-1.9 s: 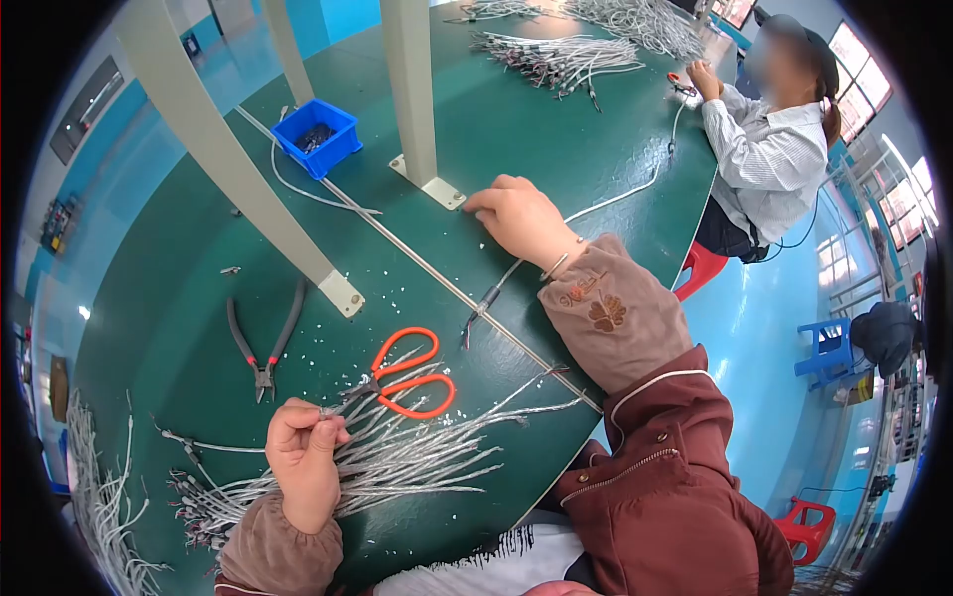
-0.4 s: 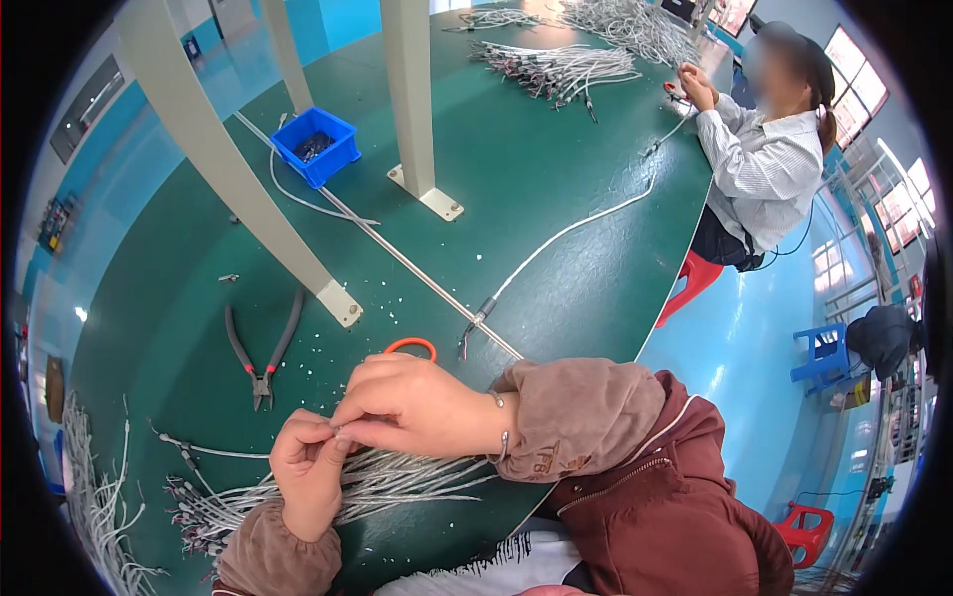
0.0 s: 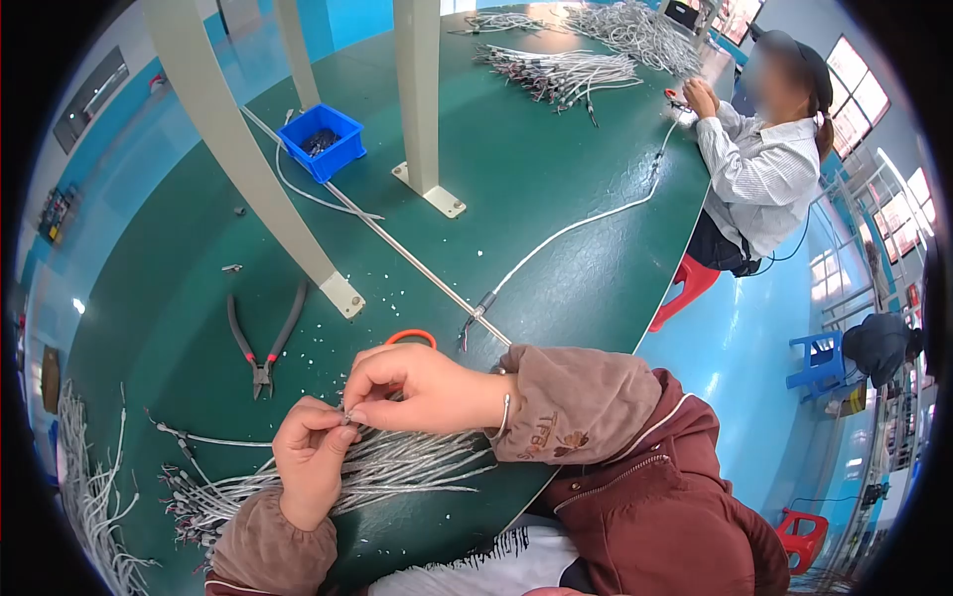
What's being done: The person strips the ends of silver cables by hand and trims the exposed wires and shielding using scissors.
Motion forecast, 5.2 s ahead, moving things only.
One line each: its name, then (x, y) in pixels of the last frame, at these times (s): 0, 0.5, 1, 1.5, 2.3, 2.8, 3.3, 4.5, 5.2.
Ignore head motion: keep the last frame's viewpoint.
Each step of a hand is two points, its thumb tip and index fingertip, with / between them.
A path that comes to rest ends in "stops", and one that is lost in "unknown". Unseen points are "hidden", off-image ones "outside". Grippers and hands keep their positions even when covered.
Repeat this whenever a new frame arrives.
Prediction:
right hand: (360, 418)/(354, 414) (453, 237)/(447, 230) (499, 226)/(492, 219) (502, 222)/(493, 214) (381, 358)/(364, 325) (357, 412)/(349, 400) (359, 413)/(351, 409) (386, 414)/(396, 407) (388, 425)/(402, 417)

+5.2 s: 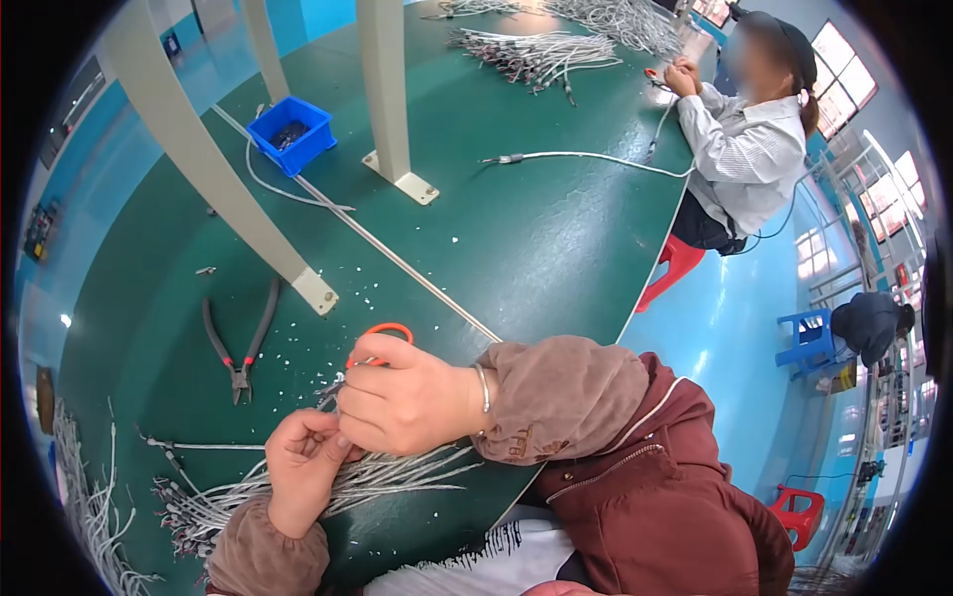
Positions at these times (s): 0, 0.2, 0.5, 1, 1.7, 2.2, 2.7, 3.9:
silver cable: (253, 447) (255, 446) (255, 445) (250, 444) (266, 428) (252, 435) stops
left hand: (346, 437)/(340, 426) (345, 433)/(340, 424) (332, 425)/(335, 418) (327, 441)/(333, 420) (317, 443)/(334, 457) (309, 419)/(333, 436) (308, 413)/(328, 434) (307, 415)/(332, 420)
right hand: (364, 426)/(377, 418) (366, 421)/(378, 416) (363, 419)/(373, 411) (365, 432)/(372, 424) (351, 442)/(351, 441) (356, 437)/(369, 433) (370, 377)/(367, 363) (331, 418)/(326, 402)

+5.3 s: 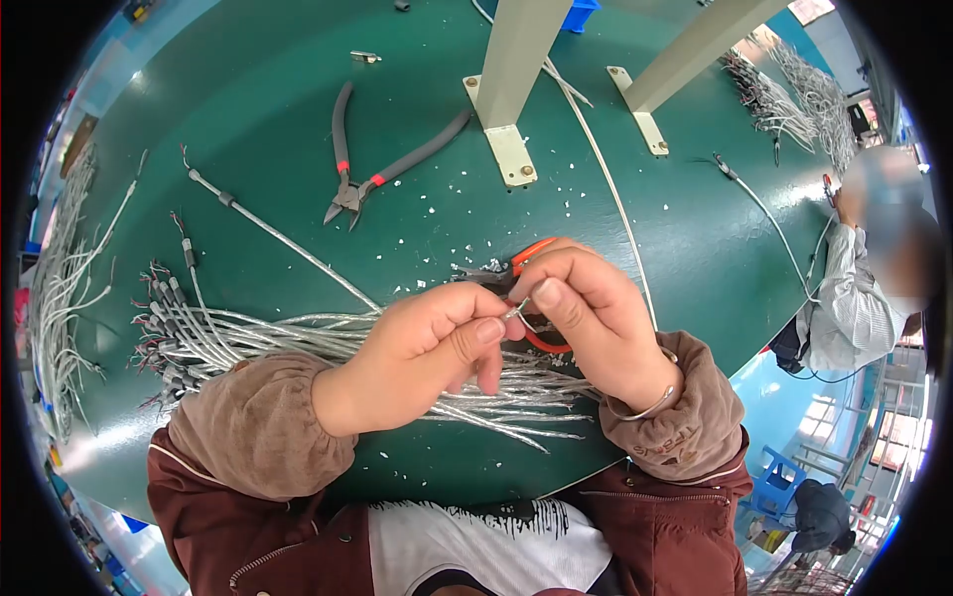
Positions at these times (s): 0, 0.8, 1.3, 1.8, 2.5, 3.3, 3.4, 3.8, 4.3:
silver cable: (337, 277) (417, 293) (432, 302) (510, 317) (702, 236) (762, 215) (757, 213) (753, 193) (755, 193)
left hand: (494, 323)/(509, 338) (475, 327)/(476, 319) (481, 329)/(482, 315) (460, 310)/(472, 290) (468, 302)/(480, 273) (473, 307)/(488, 295) (472, 309)/(488, 300) (469, 312)/(486, 304) (448, 294)/(463, 259)
right hand: (528, 300)/(522, 292) (531, 348)/(555, 336) (553, 318)/(574, 320) (561, 307)/(543, 277) (768, 222)/(739, 222) (761, 218)/(768, 210) (748, 211)/(766, 201) (735, 185)/(745, 174) (700, 179)/(698, 166)

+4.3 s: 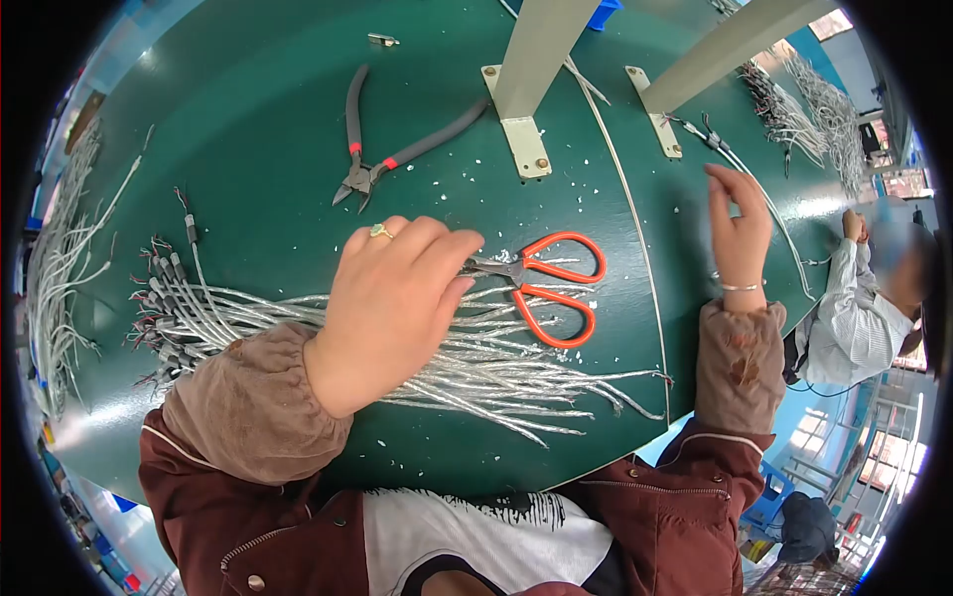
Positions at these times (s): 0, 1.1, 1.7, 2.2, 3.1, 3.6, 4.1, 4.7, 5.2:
orange-handled scissors: (536, 279) (642, 214) stops
silver cable: hidden (479, 267) (350, 296) (415, 291) (427, 281) (436, 247) (374, 257) (187, 250) (239, 261)
silver cable: hidden hidden hidden (389, 299) (385, 285) (321, 210) (321, 210) (307, 207) (360, 324)
left hand: (458, 283)/(475, 247) (452, 285)/(476, 256) (299, 311)/(284, 303) (216, 305)/(212, 287) (220, 271)/(218, 270) (111, 250)/(141, 248) (175, 256)/(166, 236) (254, 168)/(280, 151) (437, 219)/(446, 187)
right hand: (712, 184)/(711, 171) (584, 263)/(591, 251) (679, 278)/(675, 267) (669, 272)/(680, 266) (668, 310)/(706, 315) (707, 301)/(743, 294) (605, 262)/(613, 253) (497, 176)/(488, 157) (523, 359)/(517, 350)

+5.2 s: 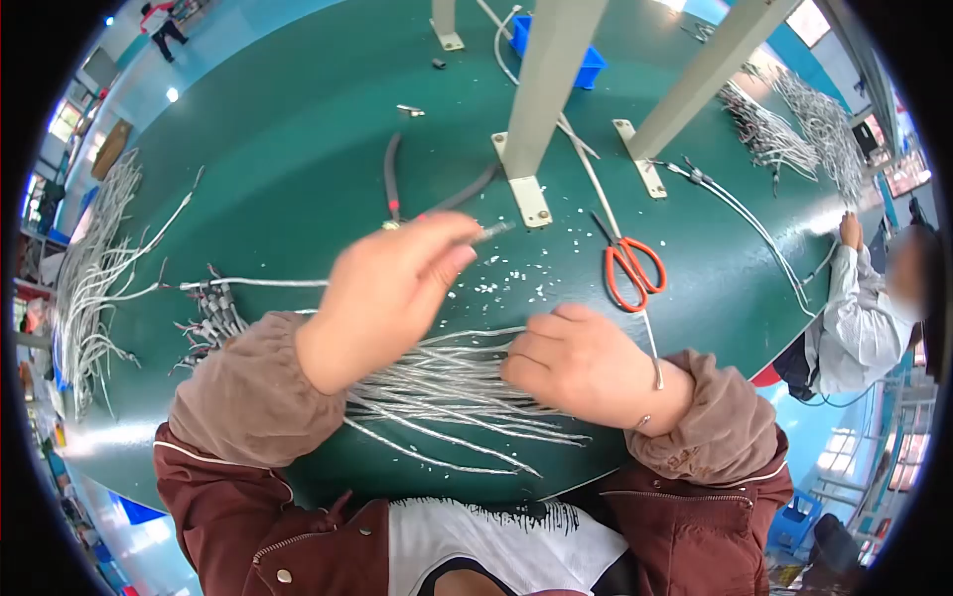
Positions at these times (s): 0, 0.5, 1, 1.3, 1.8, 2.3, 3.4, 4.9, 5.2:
silver cable: (316, 283) (360, 283) (370, 296) (374, 293) (368, 288) (372, 282) (369, 292) (372, 284) (372, 277)
silver cable: (402, 340) (360, 310) stops
left hand: (461, 259)/(467, 236) (512, 285)/(516, 271) (524, 295)/(526, 299) (518, 292)/(519, 289) (503, 296)/(513, 277) (523, 304)/(528, 326) (524, 305)/(516, 319) (516, 292)/(517, 302) (509, 298)/(516, 303)
right hand: (530, 369)/(524, 360) (553, 271)/(557, 264) (555, 294)/(558, 295) (549, 290)/(560, 280) (560, 288)/(555, 277) (560, 301)/(557, 294) (564, 305)/(558, 293) (544, 301)/(544, 289) (541, 303)/(540, 296)

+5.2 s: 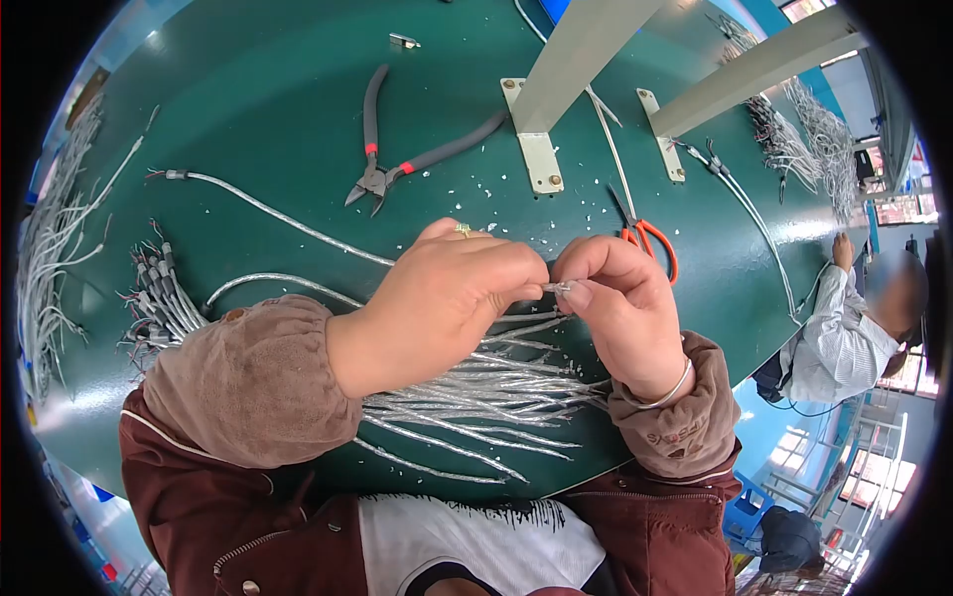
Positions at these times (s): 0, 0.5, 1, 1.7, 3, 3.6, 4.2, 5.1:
silver cable: (340, 244) (339, 255) (339, 265) (338, 264) (336, 254) (333, 257) (330, 251) (334, 190)
left hand: (521, 286)/(528, 291) (531, 285)/(538, 298) (536, 276)/(540, 301) (537, 280)/(542, 304) (534, 282)/(532, 297) (532, 267)/(524, 294) (523, 260)/(515, 282) (504, 246)/(520, 227)
right hand: (560, 294)/(558, 286) (552, 293)/(552, 288) (559, 300)/(551, 287) (563, 287)/(573, 277) (561, 293)/(553, 288) (552, 290)/(562, 280) (557, 278)/(568, 259) (652, 269)/(655, 234)

